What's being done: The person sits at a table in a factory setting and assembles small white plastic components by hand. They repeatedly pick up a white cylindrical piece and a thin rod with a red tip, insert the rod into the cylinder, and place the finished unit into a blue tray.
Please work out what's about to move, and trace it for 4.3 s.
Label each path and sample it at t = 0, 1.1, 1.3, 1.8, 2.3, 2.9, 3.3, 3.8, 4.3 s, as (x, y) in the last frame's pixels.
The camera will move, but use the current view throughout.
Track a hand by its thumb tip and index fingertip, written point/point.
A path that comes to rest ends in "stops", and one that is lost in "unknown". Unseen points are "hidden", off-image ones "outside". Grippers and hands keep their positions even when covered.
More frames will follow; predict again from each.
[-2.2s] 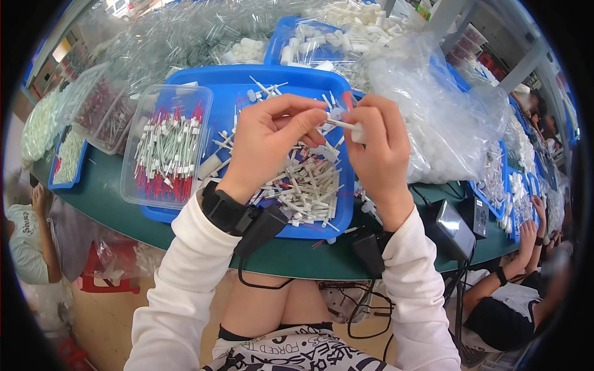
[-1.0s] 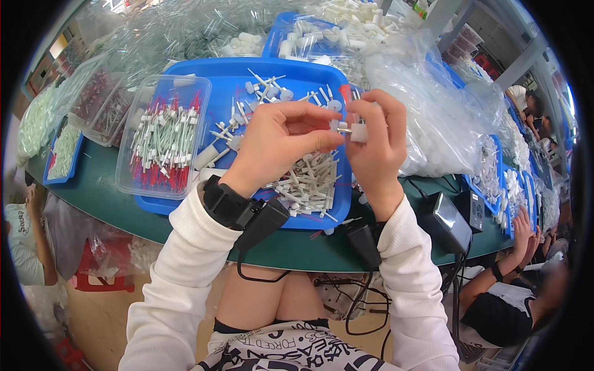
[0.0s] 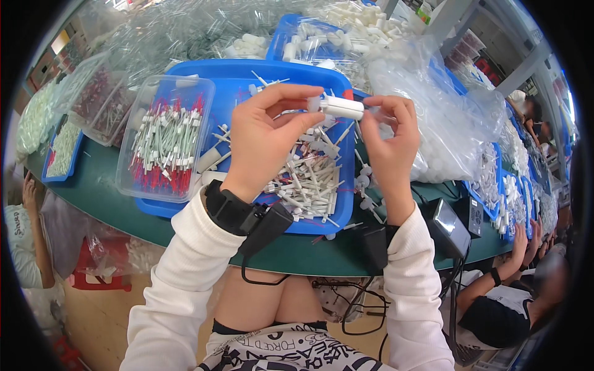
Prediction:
white plastic cylinder: (343, 108) (331, 111) (337, 109) (348, 115) (338, 118) (327, 109) (323, 107) (337, 112) (341, 121)
thin wired rod with grey cap: (318, 104) (318, 92) (322, 92) (329, 105) (321, 110) (304, 106) (300, 106) (316, 108) (323, 116)
clear tube: hidden hidden (345, 151) (373, 139) (367, 141) (375, 114) (364, 114) (358, 115) (347, 123)
left hand: (320, 119)/(321, 95) (316, 107)/(308, 85) (315, 108)/(311, 90) (318, 111)/(321, 100) (326, 118)/(320, 88) (319, 112)/(317, 97) (315, 110)/(314, 97) (319, 118)/(323, 103) (315, 124)/(321, 104)
right hand: (367, 115)/(372, 104) (334, 132)/(335, 118) (339, 128)/(340, 116) (342, 128)/(356, 112) (335, 130)/(345, 115) (365, 119)/(369, 99) (353, 121)/(357, 99) (346, 124)/(350, 104) (339, 130)/(338, 112)

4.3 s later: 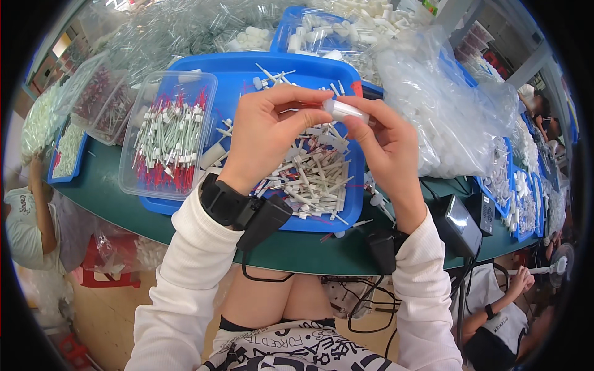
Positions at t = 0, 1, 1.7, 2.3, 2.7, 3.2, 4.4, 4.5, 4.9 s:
white plastic cylinder: (349, 113) (351, 117) (342, 138) (340, 150) (344, 132) (341, 140) (336, 137) stops
thin wired rod with grey cap: (329, 108) (332, 112) (318, 132) (316, 143) (319, 128) (316, 136) (325, 120) stops
clear tube: (355, 115) (356, 119) (343, 138) (340, 150) (343, 132) (341, 140) (335, 137) stops
left hand: (322, 117)/(327, 95) (324, 122)/(333, 97) (301, 142)/(315, 119) (296, 149)/(307, 132) (306, 138)/(309, 111) (299, 140)/(304, 125) (309, 144)/(315, 126) (311, 145)/(316, 122) (315, 144)/(325, 113)
right hand: (347, 122)/(345, 104) (349, 124)/(343, 105) (332, 145)/(332, 121) (333, 149)/(334, 130) (333, 147)/(337, 117) (330, 152)/(333, 123) (337, 141)/(327, 131) (335, 141)/(327, 127) (348, 133)/(326, 136)

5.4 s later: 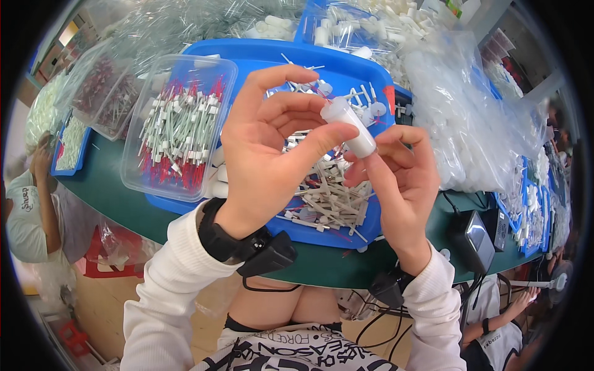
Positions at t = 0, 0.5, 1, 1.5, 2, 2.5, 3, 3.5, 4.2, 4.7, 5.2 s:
white plastic cylinder: (354, 133) (351, 126) (254, 109) (275, 112) (279, 156) stops
thin wired rod with grey cap: (335, 110) (335, 105) (254, 86) hidden hidden hidden (284, 132) (284, 132) (284, 132) hidden hidden
clear tube: (351, 130) (349, 124) (253, 109) (275, 112) (279, 155) stops
thin wired rod with grey cap: hidden hidden hidden (315, 162) (399, 102) (305, 101) (290, 94) (297, 91) (325, 89) (346, 121) (352, 135)
white plastic cylinder: hidden hidden hidden hidden hidden (367, 53) (350, 49) (358, 15) (382, 117) (393, 137) (401, 149)
left hand: (338, 133)/(315, 78) (336, 129)/(325, 103) (249, 76)/(271, 61) (279, 119)/(273, 81) (298, 103)/(294, 53) (299, 112)/(308, 85) (278, 106)/(281, 80) (272, 95)/(283, 82) (283, 91)/(297, 70) (316, 126)/(325, 100) (323, 144)/(333, 116)
right hand: (370, 156)/(380, 136) (368, 153)/(363, 142) (416, 121)/(409, 112) (324, 181)/(339, 169) (405, 127)/(401, 117) (376, 48)/(371, 40) (353, 44)/(354, 50) (341, 22)/(350, 26) (374, 125)/(379, 108) (383, 142)/(388, 128) (379, 157)/(388, 134)

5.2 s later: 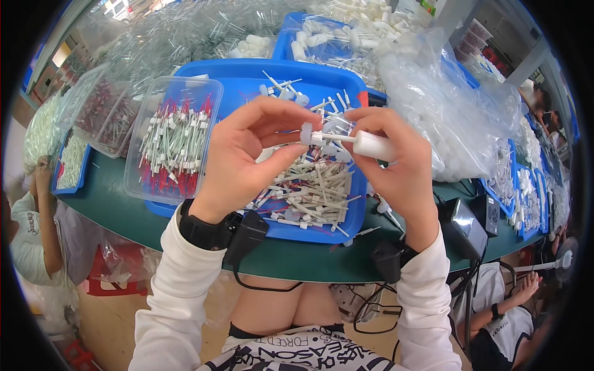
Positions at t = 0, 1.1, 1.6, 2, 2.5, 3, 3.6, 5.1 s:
thin wired rod with grey cap: (325, 136) (318, 115) (323, 132) (318, 131) (300, 138) (280, 126) (290, 141) (315, 138)
white plastic cylinder: (374, 146) (376, 118) (364, 134) (351, 131) (324, 144) (306, 125) (315, 144) (338, 142)
clear tube: hidden hidden hidden hidden hidden (372, 128) (347, 147) (339, 143)
left hand: (300, 147)/(306, 121) (292, 132)/(291, 103) (300, 144)/(302, 118) (303, 145)/(307, 117) (313, 151)/(314, 122) (302, 135)/(300, 115) (306, 148)/(307, 128) (303, 151)/(311, 129)
right hand: (355, 155)/(359, 133) (414, 110)/(398, 107) (366, 145)/(403, 156) (363, 143)/(400, 155) (346, 160)/(377, 155) (360, 136)/(366, 121) (335, 156)/(342, 134) (331, 154)/(338, 138)

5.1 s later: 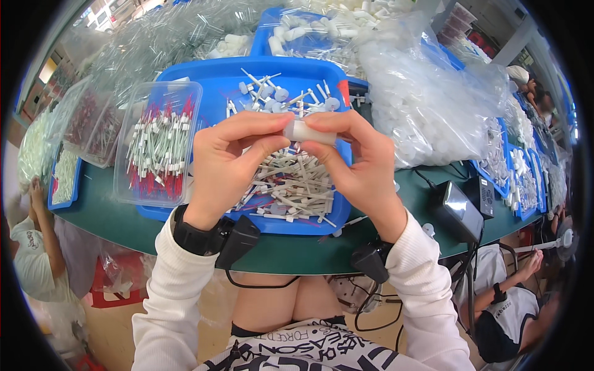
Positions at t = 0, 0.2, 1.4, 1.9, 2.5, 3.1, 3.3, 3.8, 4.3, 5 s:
thin wired rod with grey cap: (291, 130) (287, 128) (297, 135) (288, 143) (425, 91) (426, 101) (420, 105) (322, 110) (310, 93) (317, 103)
white plastic cylinder: (315, 133) (311, 133) (322, 139) (313, 147) (414, 107) (416, 113) (412, 116) (348, 114) (334, 101) (324, 123)
clear tube: (316, 133) (312, 133) (322, 139) (313, 147) (416, 106) (417, 111) (412, 115) (347, 114) (332, 100) (323, 121)
left hand: (281, 144)/(286, 121) (279, 141)/(278, 116) (284, 153)/(289, 133) (282, 157)/(284, 136) (277, 124)/(260, 69) (331, 127)/(335, 105) (335, 130)/(337, 110) (326, 123)/(322, 96) (311, 106)/(305, 87) (336, 137)/(343, 120)
right hand: (308, 145)/(314, 128) (307, 142)/(312, 124) (311, 153)/(321, 125) (309, 155)/(313, 139) (435, 88)/(406, 106) (436, 92)/(418, 119) (428, 95)/(409, 119) (347, 123)/(352, 88) (360, 109)/(353, 108) (345, 111)/(329, 111)

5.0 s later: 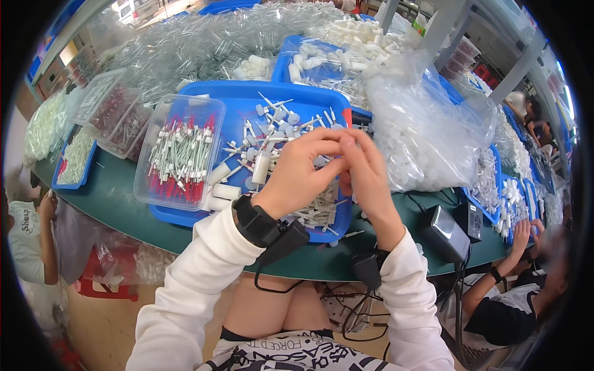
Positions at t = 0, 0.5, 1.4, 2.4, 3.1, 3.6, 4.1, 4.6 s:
white plastic cylinder: (334, 146) (327, 158) hidden hidden hidden hidden hidden hidden
clear tube: (333, 145) (327, 156) hidden hidden hidden hidden hidden hidden
thin wired rod with grey cap: hidden hidden (286, 119) (276, 104) (265, 98) (283, 100) (299, 105) (325, 120)
white plastic cylinder: hidden hidden hidden hidden (296, 67) (362, 59) (352, 148) (387, 136)
white plastic cylinder: hidden hidden hidden hidden hidden (344, 61) (326, 148) (332, 151)
left hand: (343, 160)/(351, 145) (270, 96)/(272, 82) (290, 123)/(280, 117) (266, 95)/(278, 99) (261, 98)/(275, 89) (283, 104)/(291, 98) (297, 115)/(300, 104) (312, 130)/(317, 118)
right hand: (353, 138)/(339, 137) (335, 131)/(328, 119) (376, 134)/(375, 130) (340, 76)/(332, 60) (293, 76)/(295, 62) (351, 60)/(347, 48) (332, 148)/(332, 126) (369, 126)/(361, 120)

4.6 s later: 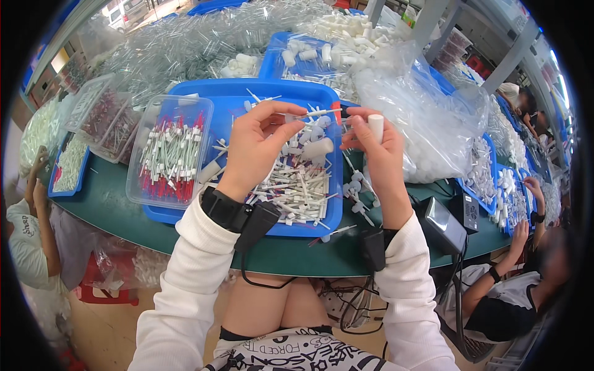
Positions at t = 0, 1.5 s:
white plastic cylinder: (375, 128) (333, 131)
right hand: (355, 119)/(348, 113) (335, 141)/(340, 123)

